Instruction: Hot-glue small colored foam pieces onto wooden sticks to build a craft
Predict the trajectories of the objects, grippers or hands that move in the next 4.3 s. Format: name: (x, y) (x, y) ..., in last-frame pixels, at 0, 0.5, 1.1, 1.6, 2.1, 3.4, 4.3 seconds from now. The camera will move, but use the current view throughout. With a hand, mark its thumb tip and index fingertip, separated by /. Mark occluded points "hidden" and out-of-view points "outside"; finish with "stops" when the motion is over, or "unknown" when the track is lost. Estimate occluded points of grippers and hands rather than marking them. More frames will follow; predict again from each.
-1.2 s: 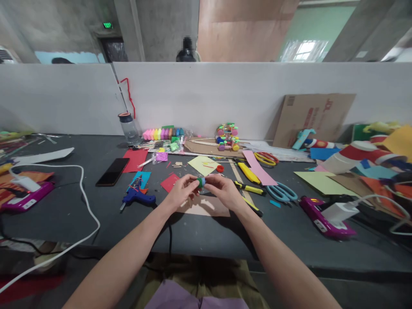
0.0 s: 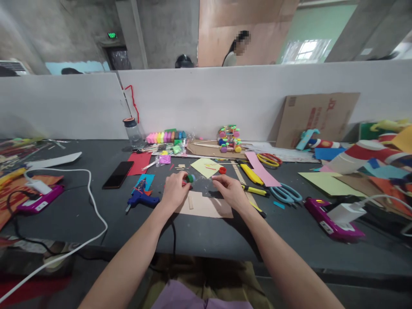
left hand: (189, 183)/(189, 177) (190, 185)/(187, 181) (189, 183)/(185, 178) (185, 177)/(183, 177) (183, 175)/(183, 173) (206, 186)/(206, 184) (208, 189)/(208, 185)
right hand: (214, 181)/(211, 181) (216, 180)/(212, 183) (216, 181)/(211, 183) (221, 176)/(217, 178) (226, 168)/(227, 167) (226, 170)/(227, 169) (219, 193)/(214, 184)

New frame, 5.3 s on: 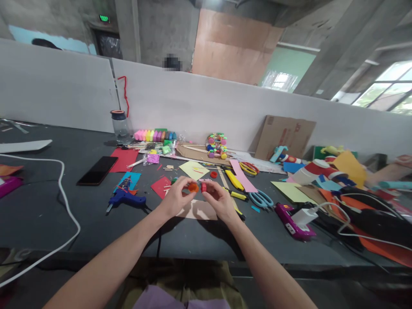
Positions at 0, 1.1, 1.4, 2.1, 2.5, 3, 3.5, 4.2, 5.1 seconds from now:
orange plastic bottle cap: (192, 187) (193, 192) (193, 191) (194, 193) (195, 193) (194, 193) (198, 192) (199, 196) (200, 198)
red plastic bottle cap: (204, 186) (197, 193) (200, 191) (199, 192) (199, 192) (198, 192) (200, 191) (201, 194) (200, 195)
left hand: (196, 192)/(197, 185) (193, 198)/(200, 189) (196, 197)/(199, 186) (199, 198)/(202, 190) (199, 198)/(201, 191) (199, 198)/(201, 192) (202, 192)/(201, 189) (203, 193)/(203, 193) (202, 194)/(205, 193)
right hand: (203, 193)/(201, 183) (198, 199)/(196, 190) (201, 197)/(199, 189) (199, 197)/(197, 190) (199, 196)/(198, 191) (200, 196)/(197, 191) (200, 199)/(198, 187) (201, 201)/(199, 188) (200, 199)/(196, 186)

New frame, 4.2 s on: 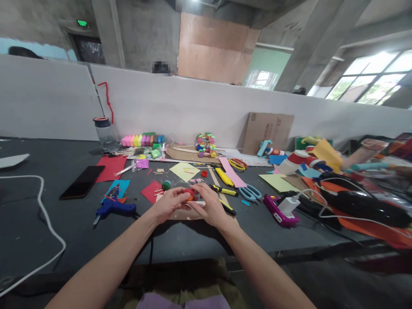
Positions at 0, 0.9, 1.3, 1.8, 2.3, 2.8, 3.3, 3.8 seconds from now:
orange plastic bottle cap: (189, 197) (190, 198) (188, 198) (184, 205) (182, 219) (195, 218) (192, 209) (189, 202)
red plastic bottle cap: (190, 194) (189, 196) (187, 197) (186, 207) (185, 226) (202, 224) (199, 218) (206, 207)
left hand: (192, 193)/(193, 193) (191, 194)/(195, 192) (192, 198)/(193, 194) (190, 211)/(190, 200) (190, 228)/(188, 213) (204, 224)/(201, 213) (203, 220)/(203, 212) (198, 209)/(194, 198)
right hand: (191, 201)/(189, 188) (190, 200)/(186, 187) (199, 220)/(200, 201) (201, 222)/(198, 218) (200, 224)/(200, 228) (202, 224)/(201, 211) (197, 226)/(194, 207) (195, 207)/(197, 199)

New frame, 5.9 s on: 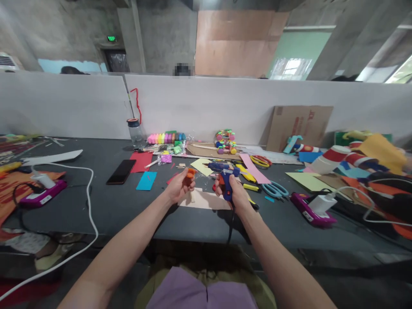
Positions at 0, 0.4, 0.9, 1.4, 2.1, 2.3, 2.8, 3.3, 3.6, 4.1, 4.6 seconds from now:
blue hot glue gun: (225, 175) (216, 178) (215, 180) stops
left hand: (190, 168)/(197, 172) (191, 177)/(192, 170) (190, 176)/(191, 173) (189, 174)/(190, 169) (190, 176)/(191, 172) stops
right hand: (230, 174)/(218, 179) (220, 179)/(210, 185) (219, 183)/(210, 193) (221, 183)/(212, 194) (218, 186)/(211, 195) (218, 185)/(212, 194) (218, 185)/(214, 197) (218, 185)/(213, 195) stops

